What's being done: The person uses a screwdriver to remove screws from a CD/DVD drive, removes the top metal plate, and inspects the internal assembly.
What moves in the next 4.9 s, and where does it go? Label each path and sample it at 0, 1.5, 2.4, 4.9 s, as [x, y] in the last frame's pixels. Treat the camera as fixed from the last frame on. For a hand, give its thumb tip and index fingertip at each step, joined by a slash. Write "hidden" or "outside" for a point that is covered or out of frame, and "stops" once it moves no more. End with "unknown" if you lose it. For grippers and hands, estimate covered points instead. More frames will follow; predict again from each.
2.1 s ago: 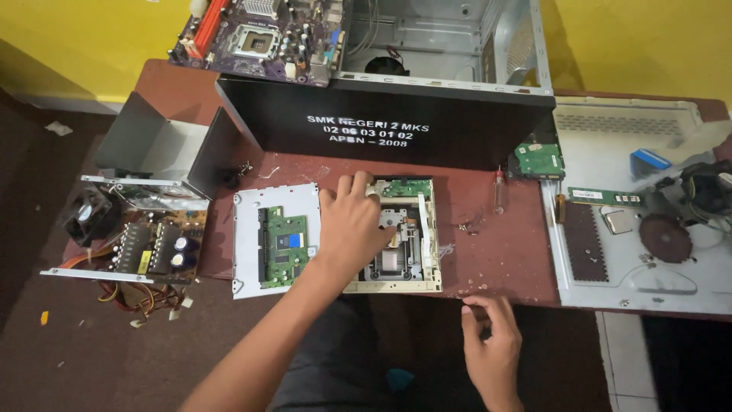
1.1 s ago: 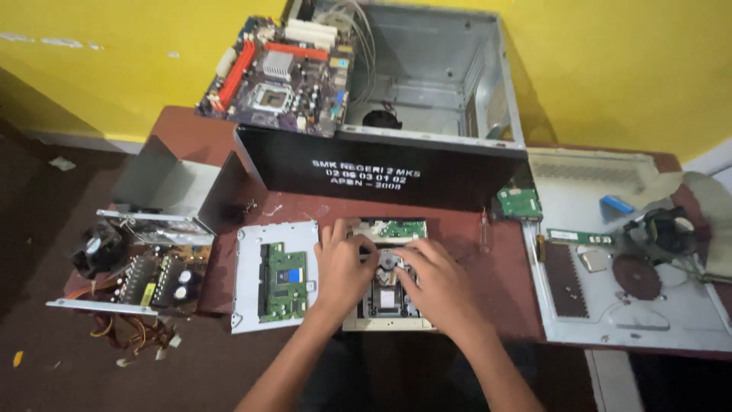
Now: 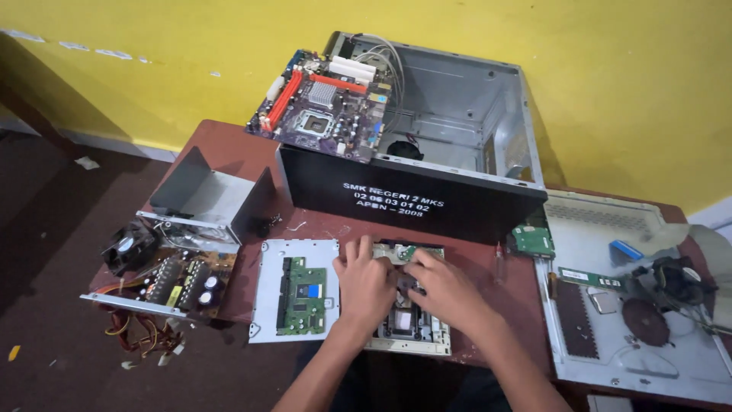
spindle motor on metal bracket with ribbon cable: [403, 280] [395, 277] [401, 277] [330, 240]
left hand: [391, 275]/[387, 277] [391, 272]/[389, 276] [401, 275]/[399, 274] [315, 400]/[316, 388]
right hand: [406, 295]/[412, 280] [406, 293]/[404, 279] [412, 294]/[403, 268] [367, 349]/[372, 337]

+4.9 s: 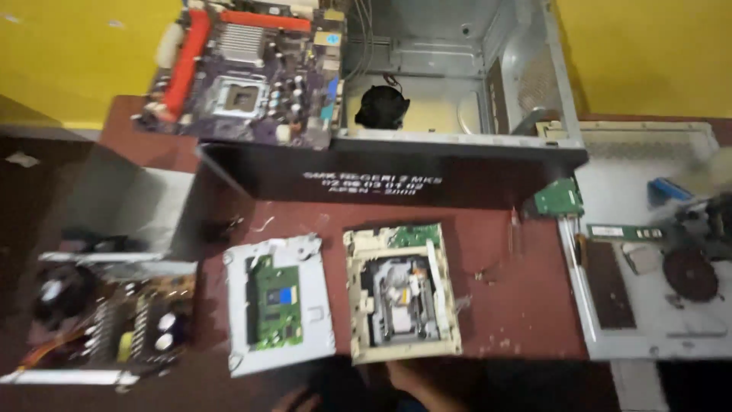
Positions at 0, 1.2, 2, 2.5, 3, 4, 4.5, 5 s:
yellow screwdriver with red cap: hidden [501, 334] [455, 295] [452, 307] [446, 311] [440, 309] [438, 321] [440, 318]
left hand: [325, 406]/[324, 389] [429, 355]/[416, 306] [423, 345]/[417, 294] [424, 321]/[432, 303] [426, 325]/[431, 324] [436, 324]/[430, 319] [411, 311]/[414, 313] [422, 337]/[420, 316]
right hand: [372, 347]/[377, 326] [565, 296]/[534, 317] [481, 250]/[472, 285] [454, 279]/[457, 294] [434, 312]/[453, 306] [421, 322]/[434, 291] [432, 323]/[440, 296] [456, 322]/[437, 296]

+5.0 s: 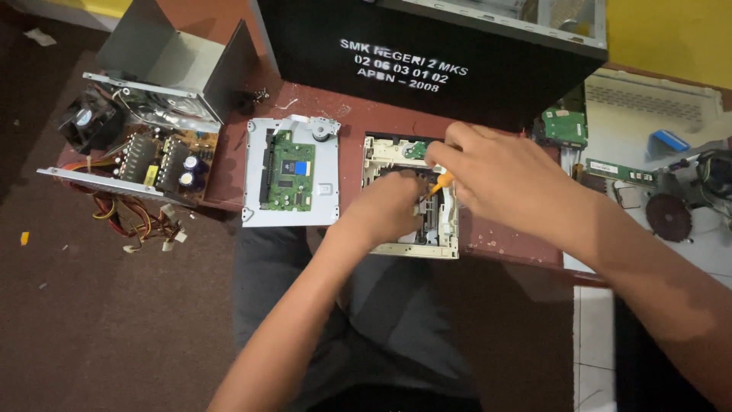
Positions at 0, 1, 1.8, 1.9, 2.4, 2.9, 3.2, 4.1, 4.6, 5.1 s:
yellow screwdriver with red cap: [443, 181] [455, 174] [475, 179] [474, 176] [466, 172] [464, 169] [459, 168] [435, 181] stops
left hand: [418, 218]/[419, 204] [427, 215]/[423, 192] [420, 216]/[424, 188] [421, 214]/[423, 190] [421, 213]/[415, 198] stops
right hand: [456, 184]/[443, 162] [457, 188]/[449, 170] [458, 191]/[472, 168] [461, 182]/[470, 164] [452, 173]/[462, 161] [448, 172]/[459, 161] [442, 177]/[461, 162] [435, 184]/[432, 167] [442, 192]/[427, 164] [449, 190]/[435, 170]

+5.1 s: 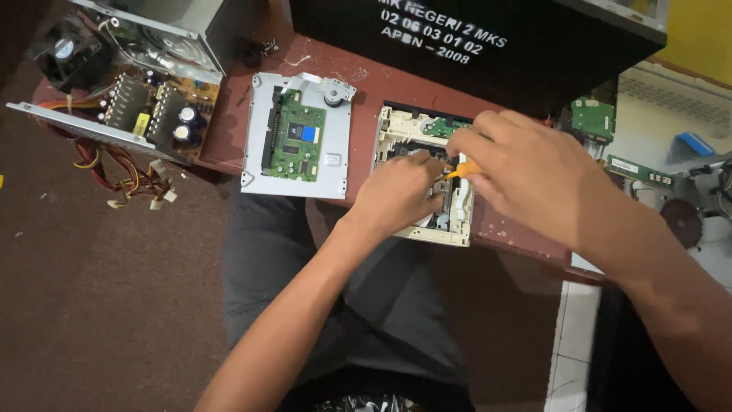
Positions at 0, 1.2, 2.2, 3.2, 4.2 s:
yellow screwdriver with red cap: [464, 169] [673, 249] [527, 185] [488, 187] [470, 182]
left hand: [435, 195]/[432, 178] [505, 151]/[508, 148] [253, 253]/[267, 258] [221, 297]/[236, 300] [399, 213]/[411, 190]
right hand: [474, 177]/[462, 154] [679, 264]/[689, 255] [529, 190]/[561, 176] [504, 174]/[512, 164] [464, 169]/[483, 160]

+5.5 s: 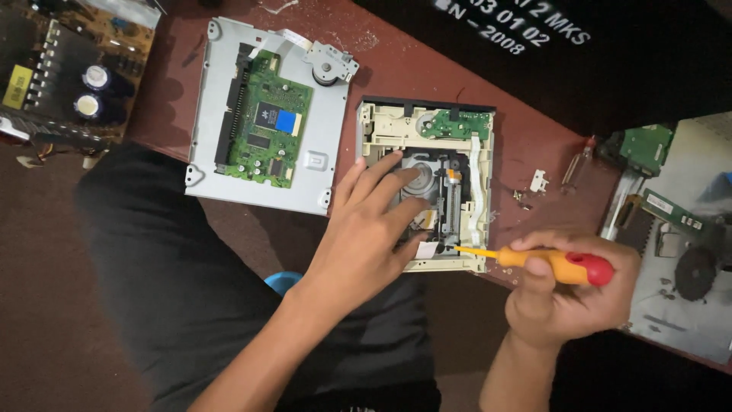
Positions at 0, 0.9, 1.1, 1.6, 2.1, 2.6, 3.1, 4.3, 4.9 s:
yellow screwdriver with red cap: [538, 261] [507, 279] [506, 278] [496, 280] [501, 307] [491, 318] [535, 307] hidden [506, 278]
opened cream CD/DVD drive chassis: [426, 188] [426, 188] [426, 188] [426, 185] [420, 194] [417, 201] [424, 192] [446, 199] [446, 199]
left hand: [421, 232]/[425, 212] [419, 231]/[426, 206] [418, 231]/[423, 209] [414, 241]/[417, 216] [413, 249]/[419, 226] [411, 250]/[426, 224] [420, 240]/[442, 217] [488, 295]/[498, 280] [495, 284]/[492, 267]
right hand: [535, 256]/[565, 246] [477, 263]/[516, 270] [471, 258]/[523, 270] [466, 256]/[495, 266] [468, 282]/[498, 298] [470, 289]/[494, 307] [507, 281]/[520, 298] [491, 330]/[490, 285] [485, 313]/[514, 264]

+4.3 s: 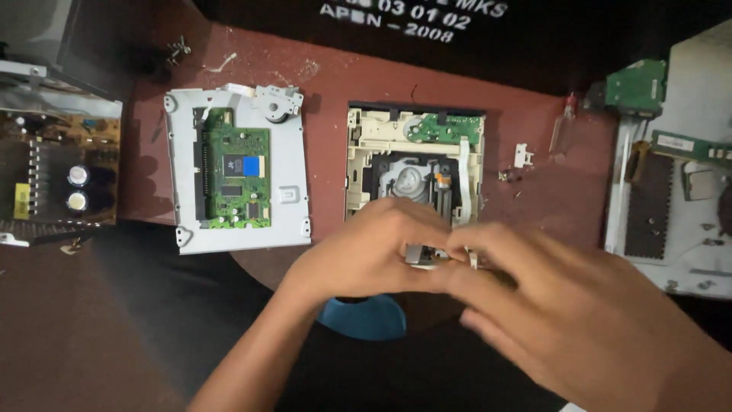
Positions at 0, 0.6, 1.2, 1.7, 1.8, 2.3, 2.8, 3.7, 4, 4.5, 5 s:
yellow screwdriver with red cap: hidden [478, 267] [472, 274] [487, 271] [481, 271] [486, 284] [579, 284] [689, 299] [652, 302] [640, 290] [649, 297]
left hand: [466, 288]/[474, 270] [470, 276]/[458, 259] [463, 276]/[460, 270] [429, 263]/[445, 260] [423, 259]/[438, 260] [421, 251]/[435, 256] [461, 267]/[463, 274] [534, 195]/[563, 202] [515, 187]/[546, 193] [524, 181]/[525, 189] [538, 168]/[556, 158]
right hand: [483, 322]/[469, 277] [466, 307]/[482, 252] [484, 283]/[478, 267] [494, 299]/[479, 270] [470, 305]/[484, 268] [499, 305]/[475, 300] [622, 314]/[608, 294] [716, 320]/[725, 323] [673, 320]/[683, 321] [661, 307]/[667, 310] [677, 322]/[701, 309]

